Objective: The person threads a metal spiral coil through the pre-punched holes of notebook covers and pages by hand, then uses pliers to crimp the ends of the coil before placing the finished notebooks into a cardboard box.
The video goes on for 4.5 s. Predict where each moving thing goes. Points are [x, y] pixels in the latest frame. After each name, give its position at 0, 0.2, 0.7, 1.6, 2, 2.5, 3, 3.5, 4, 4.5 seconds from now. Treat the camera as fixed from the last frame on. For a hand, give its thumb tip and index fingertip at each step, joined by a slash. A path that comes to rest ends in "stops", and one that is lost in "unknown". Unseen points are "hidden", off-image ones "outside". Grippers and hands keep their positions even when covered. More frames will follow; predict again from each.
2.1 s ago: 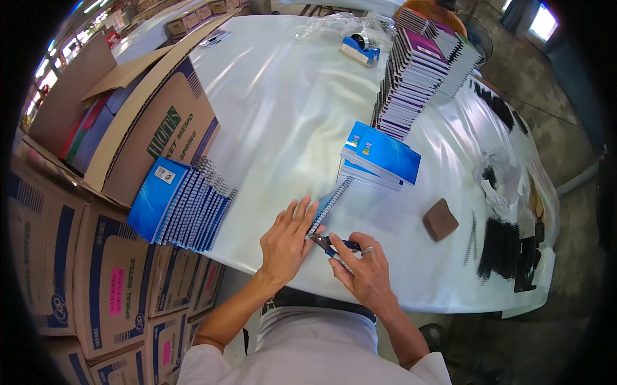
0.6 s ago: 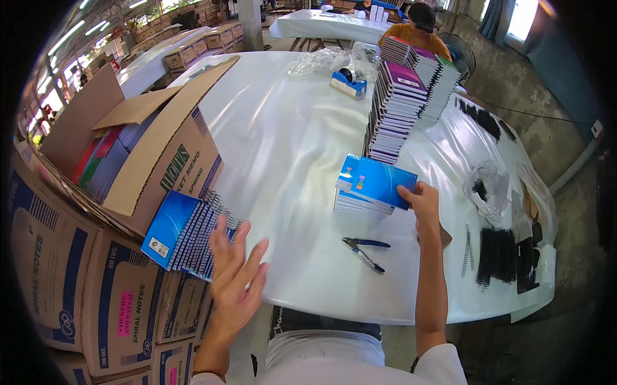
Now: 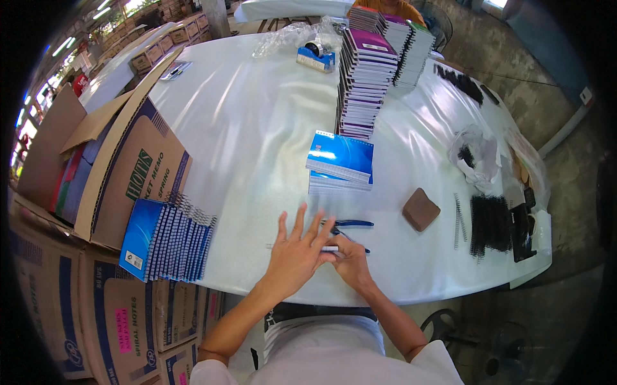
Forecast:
brown rubber pad: [420, 210] [420, 210] [420, 210] [420, 210] [420, 210] [420, 210] [344, 249] [336, 241] [332, 239] [315, 235]
blue pocket notebook: [310, 248] [302, 249] [303, 248] [301, 244] [302, 244] [301, 253] [297, 253] [299, 250] [299, 247] [298, 242]
black spiral coil: [456, 223] [456, 223] [458, 211] [347, 237] [347, 240] [350, 257] [347, 261] [347, 254] [341, 249] [328, 246]
left hand: [327, 253]/[325, 216] [329, 254]/[332, 226] [331, 250]/[333, 223] [330, 248]/[333, 218] [330, 247]/[332, 218] [328, 262]/[341, 240] [320, 262]/[324, 217] [322, 259]/[320, 211] [310, 258]/[307, 207] [302, 249]/[295, 198]
right hand: [324, 254]/[324, 244] [413, 208]/[414, 200] [458, 202]/[460, 196] [339, 240]/[335, 232] [343, 245]/[337, 237] [362, 246]/[362, 234] [369, 254]/[349, 239] [359, 255]/[336, 241] [347, 252]/[324, 237] [335, 245]/[317, 231]

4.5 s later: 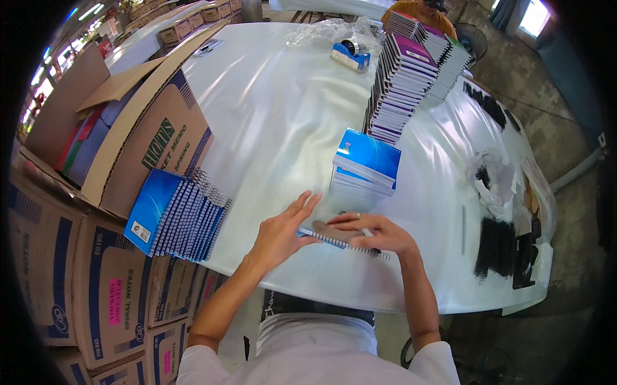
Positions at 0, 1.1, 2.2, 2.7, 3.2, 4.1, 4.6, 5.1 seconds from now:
blue-handled pliers: [372, 229] [372, 229] [321, 243] [339, 232] [364, 232] stops
brown rubber pad: [337, 231] [325, 212] [421, 230] stops
blue pocket notebook: [316, 236] [326, 231] [305, 207] [250, 201] [165, 201] [146, 207] stops
blue pocket notebook: [368, 156] [368, 156] [368, 156] [368, 156] [368, 156] [368, 156] [372, 155] [322, 241]
black spiral coil: [347, 244] [330, 227] [309, 207] [266, 205] [180, 218] hidden hidden hidden
left hand: [316, 243]/[318, 192] [311, 228]/[299, 186] [305, 231]/[297, 196] [247, 239]/[250, 194] [164, 267]/[148, 214] [170, 256]/[152, 224] [280, 233]/[292, 208] [311, 244]/[285, 196]
right hand: [352, 244]/[335, 228] [339, 226]/[326, 209] [321, 258]/[312, 239] [343, 243]/[335, 225] [287, 235]/[284, 194] [386, 157]/[400, 158] [390, 164]/[397, 166] [328, 248]/[338, 236]

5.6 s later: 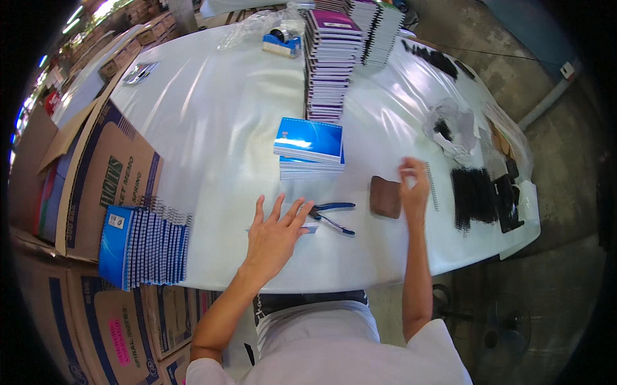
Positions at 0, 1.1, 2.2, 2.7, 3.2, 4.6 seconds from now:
brown rubber pad: [385, 197] [385, 197] [365, 209] [317, 228] [323, 210] [316, 222]
blue pocket notebook: [284, 229] [285, 225] [286, 240] [285, 237] [273, 240] [271, 236]
black spiral coil: [432, 187] [335, 216] [338, 244] [336, 241] [319, 233] [327, 245]
left hand: [307, 231]/[312, 201] [309, 228]/[314, 198] [308, 249]/[315, 206] [303, 245]/[302, 196] [297, 245]/[295, 210] [297, 243]/[296, 199]
right hand: [400, 177]/[406, 166] [333, 223]/[325, 212] [373, 228]/[353, 203] [332, 228]/[314, 219] [336, 232]/[320, 198] [328, 227]/[311, 219]

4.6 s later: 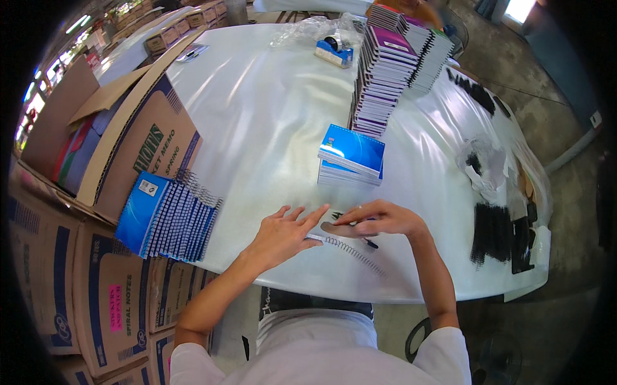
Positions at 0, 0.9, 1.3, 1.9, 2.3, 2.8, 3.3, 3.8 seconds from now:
blue-handled pliers: [355, 229] [355, 229] [355, 229] [355, 229] [355, 229] [355, 229] [328, 236] [306, 252]
brown rubber pad: [345, 229] [334, 212] [332, 206] [321, 203] [400, 209] [415, 213] stops
blue pocket notebook: [299, 235] [308, 221] [316, 221] [320, 223] [323, 227] [310, 228] [289, 206] [284, 214]
black spiral coil: [352, 252] [342, 228] [337, 222] [329, 222] [330, 224] [309, 220] [301, 208] [298, 215]
left hand: [320, 247]/[327, 204] [312, 228]/[298, 169] [311, 225]/[287, 171] [313, 221]/[286, 172] [307, 222]/[312, 195] [305, 226]/[312, 209] [301, 230]/[292, 208] [291, 235]/[291, 208]
right hand: [354, 236]/[338, 226] [339, 214]/[324, 209] [340, 207]/[324, 205] [326, 206]/[317, 201] [397, 223]/[398, 206] [329, 223]/[326, 217] [335, 252]/[337, 228] [318, 259]/[310, 251]

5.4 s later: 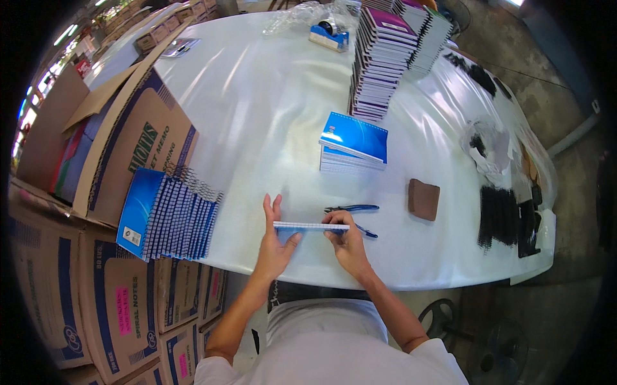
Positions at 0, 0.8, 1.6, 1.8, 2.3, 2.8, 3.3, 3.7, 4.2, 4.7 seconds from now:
brown rubber pad: [423, 199] [423, 199] [423, 199] [423, 199] [423, 199] [423, 199] [400, 195] [344, 221] [336, 217] [335, 217]
blue pocket notebook: [310, 227] [316, 218] [318, 220] [315, 222] [316, 220] [308, 227] [307, 246] [311, 232] [311, 228] [311, 227]
black spiral coil: hidden hidden hidden [447, 190] [363, 218] [352, 236] [364, 253] [365, 242] [357, 243] [341, 229]
bunch of black spiral coils: [485, 217] [487, 210] [464, 195] [460, 191] stops
left hand: [302, 234]/[264, 195] [329, 231]/[336, 199] [336, 227]/[340, 198] [331, 227]/[336, 198] [333, 225]/[339, 195] [343, 242]/[353, 216] [334, 263]/[353, 230] [329, 242]/[329, 189] [326, 240]/[326, 185] [313, 232]/[285, 172]
right hand: [325, 235]/[328, 224] [478, 203]/[480, 199] [484, 189]/[478, 187] [450, 190]/[449, 179] [362, 223]/[356, 213] [373, 240]/[361, 231] [402, 220]/[391, 193] [360, 233]/[340, 220] [353, 228]/[334, 215] [342, 225]/[325, 212]

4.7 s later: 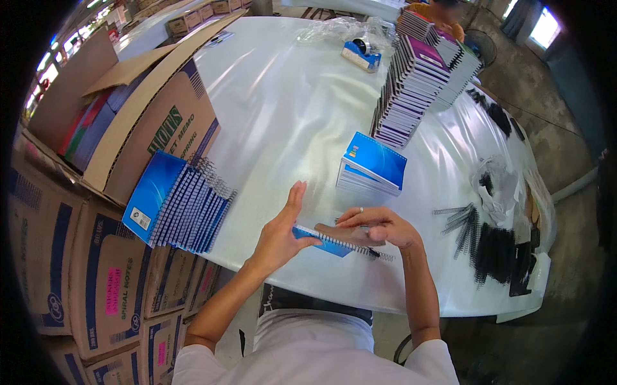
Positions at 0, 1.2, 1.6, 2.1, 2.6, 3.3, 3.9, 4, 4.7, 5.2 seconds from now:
blue-handled pliers: [364, 246] [364, 246] [354, 226] [321, 245] [331, 240] [355, 228] stops
brown rubber pad: [347, 234] [368, 226] [421, 220] stops
blue pocket notebook: [321, 240] [322, 243] [306, 204] [303, 205] [268, 190] [195, 184] [153, 193] stops
blue pocket notebook: [374, 161] [374, 161] [374, 161] [374, 161] [374, 161] [374, 161] [374, 161] [374, 161] [385, 158] [308, 235]
black spiral coil: [349, 245] [332, 240] [313, 205] [314, 204] [293, 188] hidden hidden hidden hidden hidden
left hand: [321, 245]/[304, 182] [309, 236]/[309, 211] [304, 228]/[299, 196] [301, 228]/[304, 197] [265, 229]/[273, 189] [130, 237]/[109, 206] [115, 246]/[84, 221] [119, 234]/[88, 211] [237, 257]/[212, 237] [303, 234]/[267, 187]
right hand: [352, 243]/[336, 227] [365, 240]/[367, 222] [355, 241]/[359, 219] [321, 259]/[317, 239] [332, 248]/[323, 231] [211, 201]/[191, 178] [195, 130]/[194, 113] [176, 140]/[177, 127] [400, 167]/[408, 174] [330, 241]/[334, 235]

